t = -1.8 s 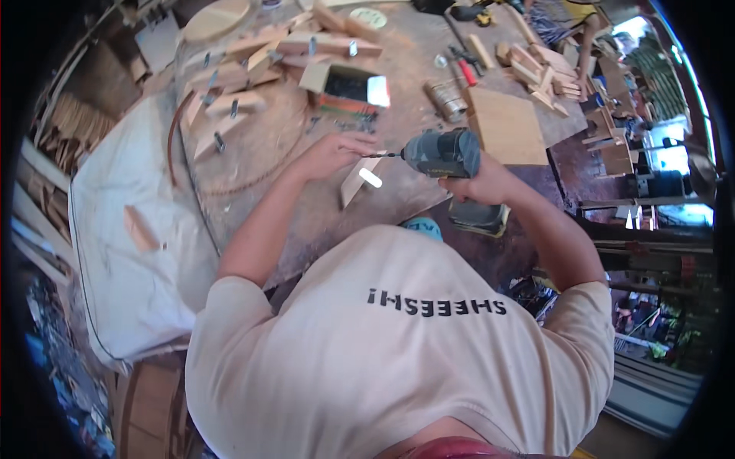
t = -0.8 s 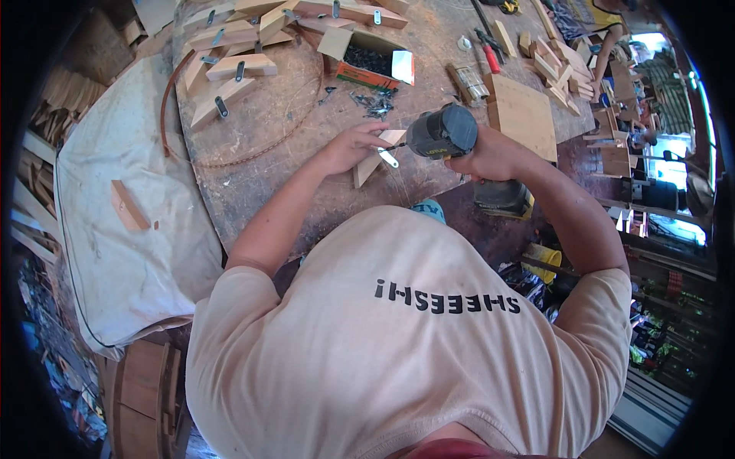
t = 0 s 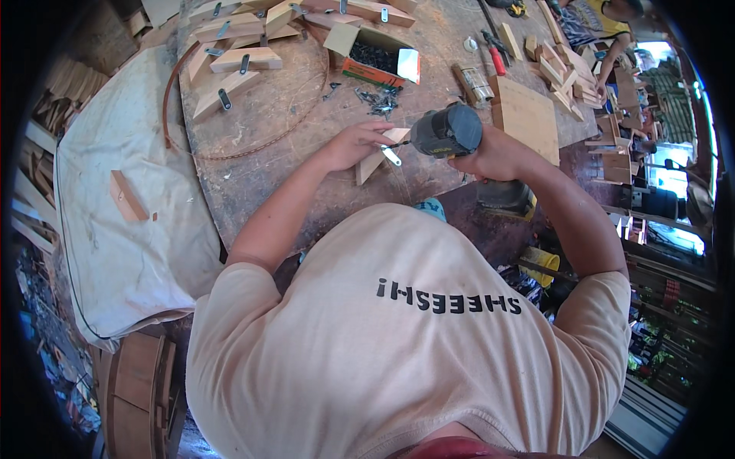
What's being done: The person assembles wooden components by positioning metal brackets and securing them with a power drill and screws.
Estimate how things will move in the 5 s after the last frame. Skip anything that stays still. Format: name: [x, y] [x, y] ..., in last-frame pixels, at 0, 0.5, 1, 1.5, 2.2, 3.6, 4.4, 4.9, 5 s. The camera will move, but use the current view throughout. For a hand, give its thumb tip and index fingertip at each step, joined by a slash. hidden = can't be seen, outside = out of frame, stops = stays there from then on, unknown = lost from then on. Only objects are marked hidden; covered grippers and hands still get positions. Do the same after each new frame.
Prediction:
grey cordless impact driver: [448, 133] [447, 133] [448, 133] [447, 132] [448, 133] [404, 136] [399, 144] [433, 150] [440, 152]
left hand: [375, 148]/[393, 142] [373, 148]/[392, 142] [374, 147]/[392, 142] [374, 147]/[392, 142] [373, 148]/[392, 142] [471, 128]/[479, 111] [452, 139]/[457, 124] [444, 130]/[455, 120] [440, 131]/[452, 123]
right hand: [454, 159]/[454, 150] [454, 159]/[454, 150] [454, 159]/[455, 150] [454, 158]/[454, 149] [454, 158]/[452, 148] [466, 167]/[450, 150] [457, 174]/[449, 156] [444, 170]/[435, 156] [438, 172]/[433, 156]

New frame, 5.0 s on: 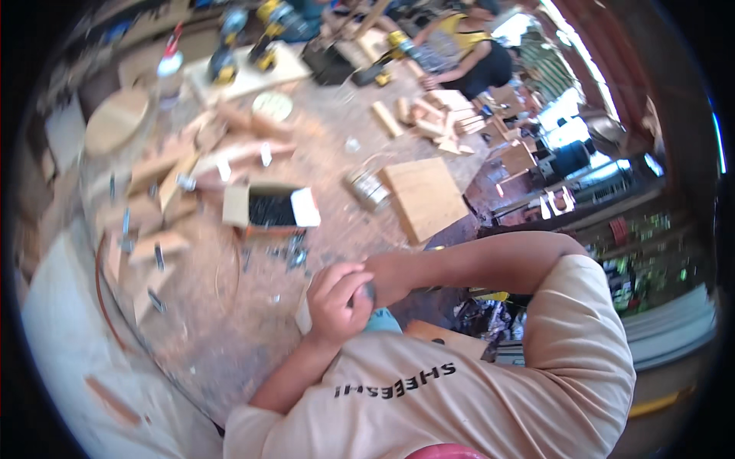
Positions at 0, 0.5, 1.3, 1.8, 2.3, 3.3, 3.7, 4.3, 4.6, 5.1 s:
grey cordless impact driver: [367, 294] [381, 298] [381, 294] [428, 242] [424, 251] [424, 254] [413, 251] [426, 252] stops
angled wooden block: [304, 310] [307, 306] [311, 300] [298, 277] [165, 165] [157, 168] stops
flat metal bracket: hidden hidden [316, 293] [298, 283] [164, 177] hidden hidden hidden hidden hidden
angled wooden block: hidden hidden hidden hidden hidden [434, 128] [434, 128] [434, 128] [434, 128] [413, 129]
left hand: [363, 288]/[370, 275] [355, 284]/[363, 272] [315, 311]/[302, 285] [288, 294]/[285, 279] [160, 193]/[155, 177] [263, 294]/[262, 280] [297, 317]/[297, 304] [298, 317]/[296, 304] [268, 309]/[257, 296] [253, 319]/[239, 315]
right hand: [371, 305]/[361, 289] [364, 299]/[365, 288] [377, 286]/[374, 271] [392, 235]/[394, 221] [384, 246]/[387, 237] [378, 266]/[381, 248] [368, 260]/[373, 241] [401, 264]/[396, 242] [422, 179]/[420, 170] [424, 133]/[421, 127]

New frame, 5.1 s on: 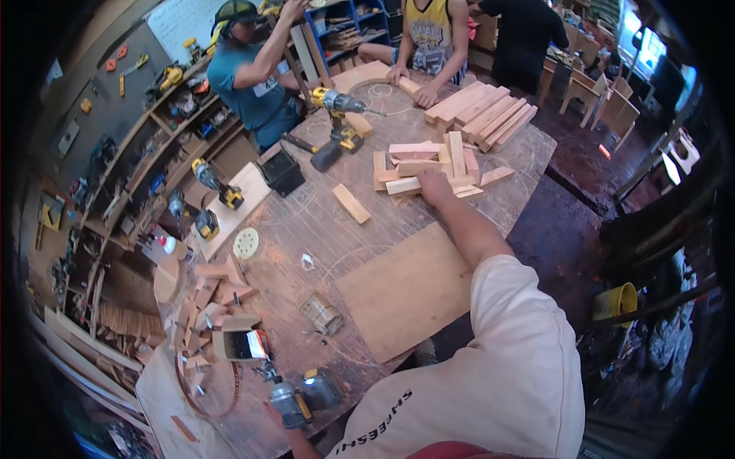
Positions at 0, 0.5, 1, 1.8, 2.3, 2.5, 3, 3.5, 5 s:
grey cordless impact driver: [296, 402] [296, 402] [296, 402] [292, 394] [278, 365] [278, 362] [276, 364] [273, 360] [272, 372]
angled wooden block: [405, 185] [365, 214] [253, 301] [270, 405] stops
left hand: [279, 399]/[270, 395] [269, 409]/[263, 404] [203, 370]/[215, 351] [258, 382]/[253, 372] [259, 334]/[258, 329] [260, 330]/[258, 327] [256, 330]/[255, 326] [255, 332]/[255, 326] [226, 321]/[227, 321]
right hand: [423, 183]/[419, 175] [385, 205]/[378, 191] [249, 303]/[223, 306] [294, 394]/[282, 358] [287, 373]/[267, 337] [287, 374]/[268, 339] [278, 374]/[265, 340] [279, 372]/[263, 338] [276, 377]/[257, 352]

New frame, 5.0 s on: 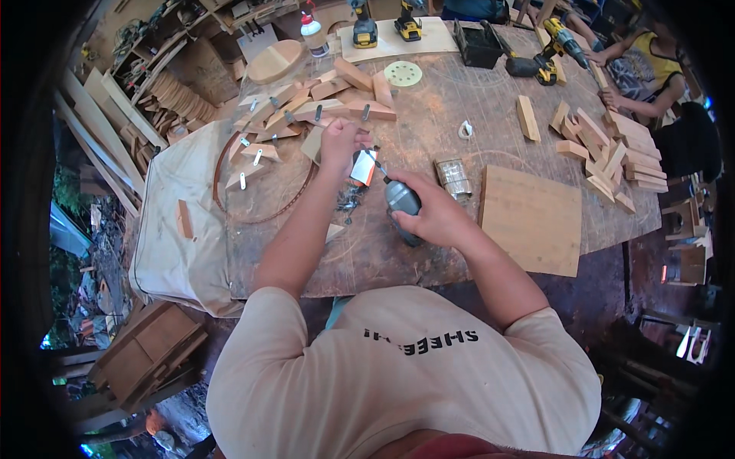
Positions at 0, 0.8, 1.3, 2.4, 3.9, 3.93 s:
grey cordless impact driver: [402, 202] [403, 197] [384, 199] stops
left hand: [353, 123]/[355, 124] [349, 130]/[349, 127] [340, 137]/[344, 133] stops
right hand: [400, 211]/[397, 171] [398, 211]/[395, 173] [387, 213]/[385, 175] stops

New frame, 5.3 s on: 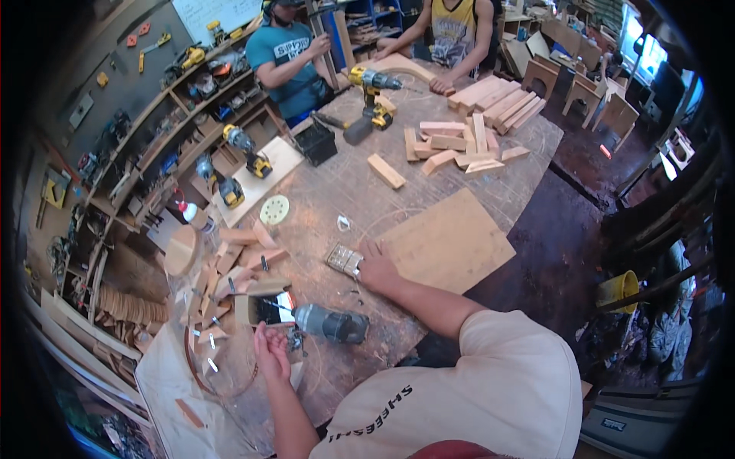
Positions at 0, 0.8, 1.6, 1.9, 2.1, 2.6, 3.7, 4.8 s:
flat metal bracket: hidden hidden hidden [368, 274] [332, 354] [351, 395] [387, 390] [330, 396]
left hand: [259, 331]/[261, 319] [260, 329]/[265, 320] [250, 353]/[252, 344] [267, 376]/[270, 366] [288, 381]/[301, 370] [349, 397]/[357, 387] [388, 394]/[388, 387] [329, 404]/[329, 395]
right hand: [359, 270]/[362, 259] [350, 255]/[344, 249] [362, 260]/[364, 260] [380, 283]/[378, 282] [353, 358]/[348, 358] [362, 399]/[357, 394] [397, 390]/[396, 384] [334, 395]/[336, 392]

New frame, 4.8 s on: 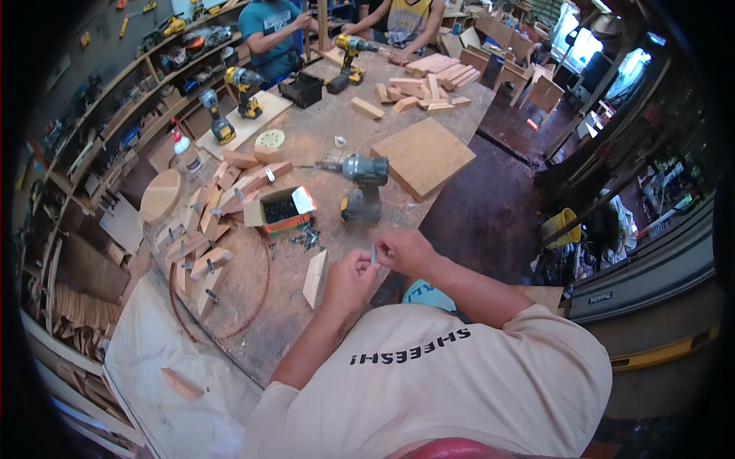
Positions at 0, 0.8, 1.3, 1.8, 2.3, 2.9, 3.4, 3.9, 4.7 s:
flat metal bracket: [374, 255] [339, 274] [342, 291] [324, 263] [309, 262] [293, 262] [303, 267] [304, 268] [312, 269]
scrap of plastic film: hidden hidden hidden hidden [322, 267] [321, 233] [328, 233] stops
left hand: [375, 264]/[371, 258] [335, 270]/[338, 258] [339, 278]/[348, 279] [317, 256]/[324, 259] [298, 255]/[305, 258] [283, 261]/[290, 263] [297, 265]/[300, 268] [301, 266]/[301, 267] [308, 266]/[306, 265]
right hand: [379, 250]/[382, 243] [344, 280]/[347, 276] [351, 295]/[354, 290] [343, 276]/[343, 272] [338, 270]/[337, 267] [327, 235]/[332, 233] [334, 227]/[335, 223] [339, 225]/[343, 226] [337, 221]/[333, 218]

